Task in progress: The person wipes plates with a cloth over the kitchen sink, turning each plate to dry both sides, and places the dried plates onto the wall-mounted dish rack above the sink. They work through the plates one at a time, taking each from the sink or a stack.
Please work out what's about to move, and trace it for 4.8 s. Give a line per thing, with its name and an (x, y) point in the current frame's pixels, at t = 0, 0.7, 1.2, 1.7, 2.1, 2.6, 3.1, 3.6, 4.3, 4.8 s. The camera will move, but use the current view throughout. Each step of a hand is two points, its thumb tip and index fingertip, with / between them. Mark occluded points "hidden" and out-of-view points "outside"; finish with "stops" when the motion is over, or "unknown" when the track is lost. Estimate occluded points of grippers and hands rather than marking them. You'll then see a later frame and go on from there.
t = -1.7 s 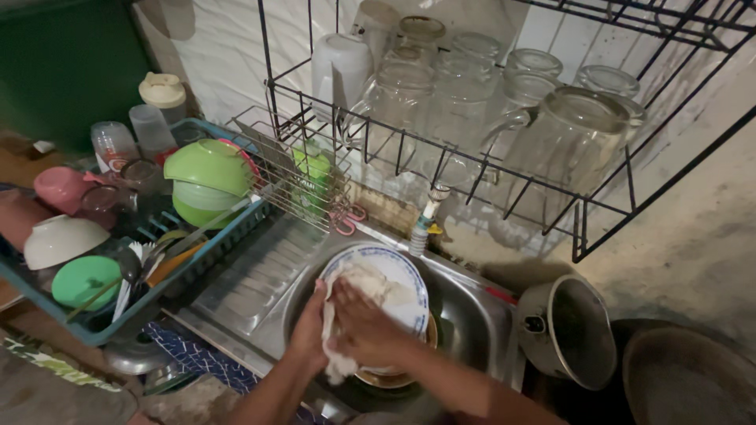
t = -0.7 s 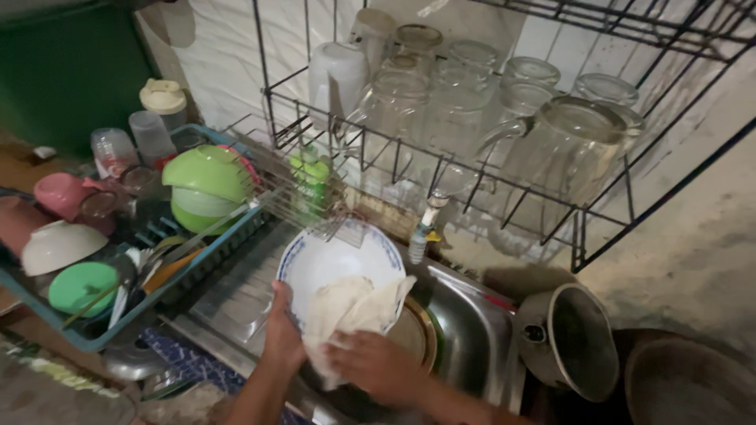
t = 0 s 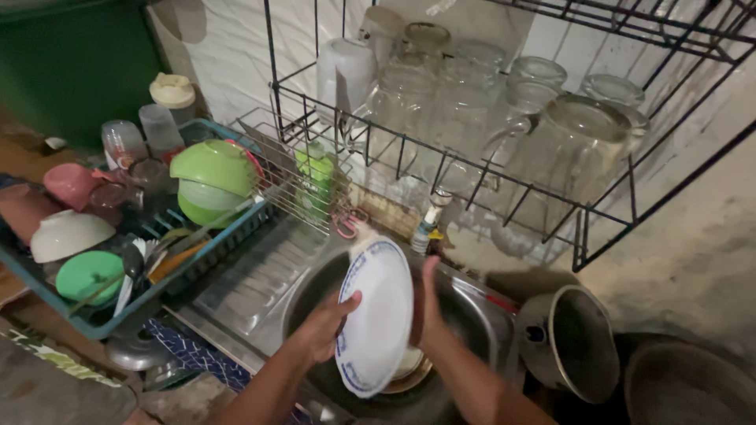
white plate with blue patterned rim: (376, 316) (355, 285) (360, 289) (374, 318) (365, 319) (370, 310) (368, 329) (272, 167) hidden outside
white wiping cloth: (360, 240) (381, 359) (382, 277) (338, 281) (385, 350) (407, 392) (422, 317) (462, 232) outside outside
left hand: (359, 295)/(367, 291) (328, 277)/(314, 275) (352, 294)/(353, 295) (365, 291)/(361, 293) (359, 292)/(346, 310) (344, 287)/(320, 288) (359, 313)/(366, 326) (204, 329)/(233, 229) unknown
right hand: (433, 263)/(376, 269) (444, 310)/(376, 303) (417, 252)/(377, 233) (416, 291)/(367, 294) (409, 294)/(358, 308) (390, 340)/(388, 320) (414, 338)/(423, 310) (375, 278)/(409, 257) unknown

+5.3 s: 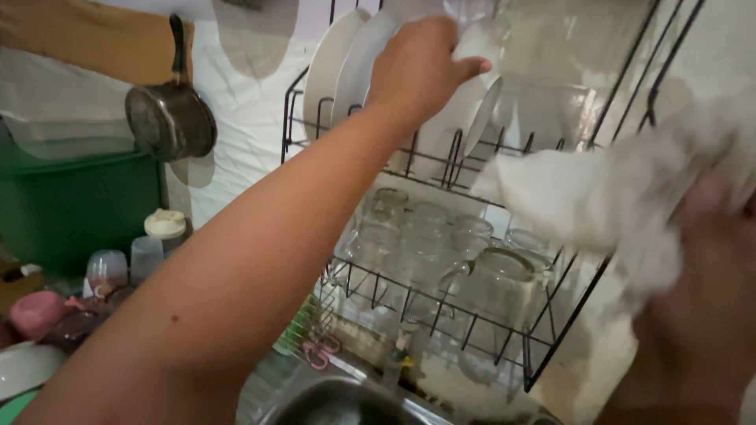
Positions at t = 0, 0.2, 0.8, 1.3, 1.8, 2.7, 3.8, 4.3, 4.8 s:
white wiping cloth: (614, 201) (533, 329) outside outside outside (336, 404) (379, 420) (369, 380) (375, 392)
cream plate with brown rim: hidden hidden outside outside outside (339, 392) (328, 406) (334, 405) (327, 399)
left hand: (488, 63)/(444, 57) (502, 100)/(471, 63) outside outside outside (311, 400)/(309, 377) (276, 400)/(291, 396) (292, 399)/(306, 395) (275, 397)/(293, 394)
right hand: (693, 195)/(686, 158) (579, 315)/(575, 286) outside/(475, 369) outside/(501, 389) outside/(481, 411) (321, 411)/(329, 390) (380, 415)/(378, 407) (358, 390)/(359, 379) outside

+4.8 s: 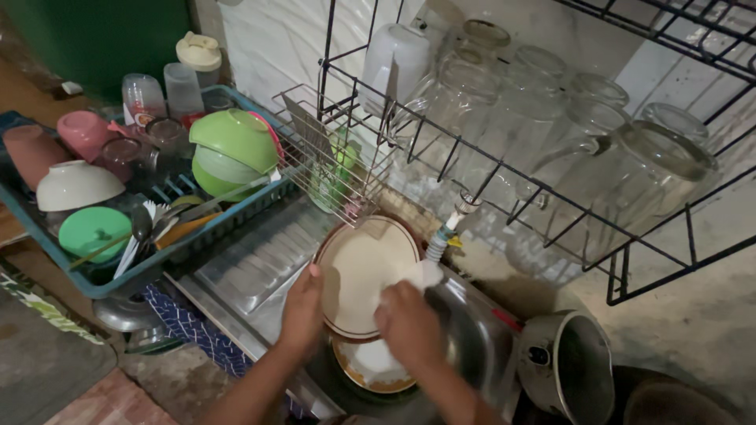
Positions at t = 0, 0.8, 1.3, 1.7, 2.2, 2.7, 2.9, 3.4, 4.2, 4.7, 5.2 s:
white wiping cloth: (418, 279) (412, 257) (375, 317) (372, 274) (414, 262) (407, 310) (401, 320) (417, 241) (357, 369) (444, 276) (394, 337)
cream plate with brown rim: (367, 277) (368, 298) (368, 284) (379, 284) (361, 291) (380, 287) (383, 288) (388, 295) (388, 294) (382, 296) (355, 281)
left hand: (314, 268)/(332, 265) (319, 280)/(342, 274) (314, 267)/(337, 267) (334, 264)/(354, 265) (303, 269)/(330, 265) (353, 295)/(346, 292) (367, 305)/(364, 295) (376, 300)/(376, 283) (366, 268)/(341, 266) (376, 293)/(364, 290) (376, 304)/(395, 323)
right hand: (381, 311)/(385, 304) (381, 279)/(407, 254) (351, 349)/(343, 315) (353, 294)/(361, 265) (412, 264)/(409, 262) (424, 307)/(424, 296) (398, 330)/(403, 314) (430, 268)/(404, 263) (409, 331)/(386, 320) (429, 263)/(421, 249) (364, 341)/(366, 324)

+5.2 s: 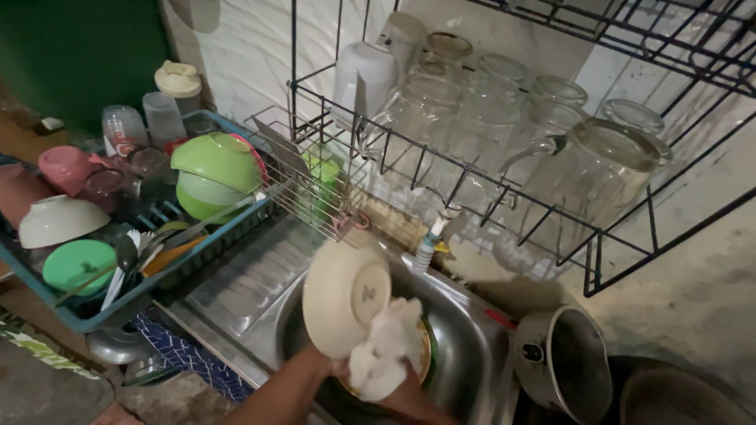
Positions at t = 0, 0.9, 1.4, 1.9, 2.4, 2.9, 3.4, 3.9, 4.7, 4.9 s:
white wiping cloth: (387, 347) (400, 301) (357, 338) (397, 266) (368, 311) (391, 310) (354, 280) (352, 323) (349, 312) (373, 313)
cream plate with brown rim: (347, 295) (351, 302) (360, 303) (356, 308) (344, 300) (338, 305) (348, 312) (353, 297) (384, 337) (391, 343)
left hand: (369, 316)/(390, 333) (374, 336)/(356, 364) (375, 331)/(366, 363) (369, 335)/(393, 345) (366, 330)/(368, 353) (365, 330)/(372, 355) (366, 332)/(379, 357) (363, 318)/(379, 342) (373, 314)/(367, 313) (372, 310)/(342, 297)
right hand: (358, 354)/(358, 336) (402, 323)/(405, 315) (340, 386)/(333, 352) (404, 274)/(402, 281) (356, 341)/(353, 322) (384, 329)/(380, 312) (336, 309)/(337, 297) (343, 369)/(330, 348) (400, 328)/(379, 323) (407, 341)/(386, 338)

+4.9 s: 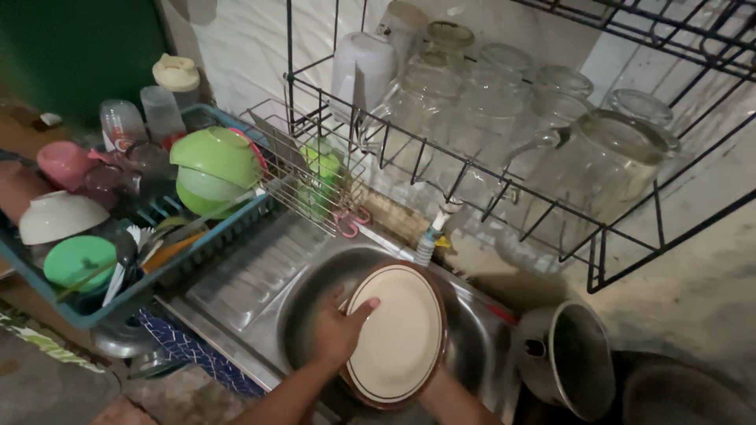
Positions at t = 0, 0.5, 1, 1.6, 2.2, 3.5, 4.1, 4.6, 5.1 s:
white wiping cloth: (376, 305) (445, 306) (417, 264) (350, 324) (349, 311) (388, 335) (338, 332) (427, 284) (440, 294)
cream plate with brown rim: (395, 334) (377, 292) (363, 306) (358, 297) (375, 308) (353, 301) (357, 300) (360, 315) (349, 317)
left hand: (375, 302)/(345, 290) (338, 275)/(335, 278) (316, 278)/(330, 276) (308, 268)/(337, 267) (324, 280)/(346, 285) (302, 274)/(323, 272) (300, 277)/(318, 274) (300, 287)/(335, 286) (287, 300)/(319, 292)
right hand: (411, 332)/(389, 330) (437, 318)/(417, 318) (410, 283)/(427, 288) (353, 343)/(376, 343) (332, 290)/(340, 295) (372, 337)/(378, 336) (326, 378)/(325, 361) (414, 284)/(423, 275) (449, 274)/(436, 267)

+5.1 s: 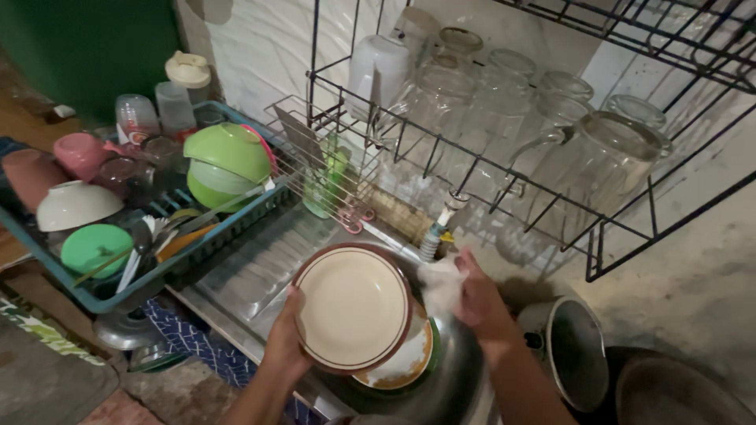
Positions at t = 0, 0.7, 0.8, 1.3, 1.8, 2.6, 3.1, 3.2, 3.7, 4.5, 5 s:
white wiping cloth: (441, 287) (450, 311) (449, 311) (449, 309) (451, 292) (452, 310) (452, 296) (452, 295) (448, 301) (448, 316) (444, 310)
cream plate with brown rim: (352, 307) (358, 310) (356, 310) (349, 303) (351, 302) (355, 291) (353, 292) (353, 292) (353, 294) stops
left hand: (294, 288)/(324, 282) (305, 285)/(327, 282) (304, 286)/(329, 285) (294, 279)/(319, 279) (298, 278)/(323, 277) (303, 267)/(329, 264) (302, 269)/(327, 265) (302, 268)/(326, 265) (301, 269)/(327, 268) (301, 271)/(324, 271) (299, 274)/(322, 274)
right hand: (451, 267)/(437, 261) (463, 254)/(457, 279) (463, 249)/(458, 274) (461, 257)/(464, 277) (465, 267)/(455, 269) (450, 292)/(445, 286) (464, 275)/(456, 298) (461, 278)/(457, 298) (453, 282)/(453, 298) (447, 282)/(436, 278) (458, 273)/(456, 297)

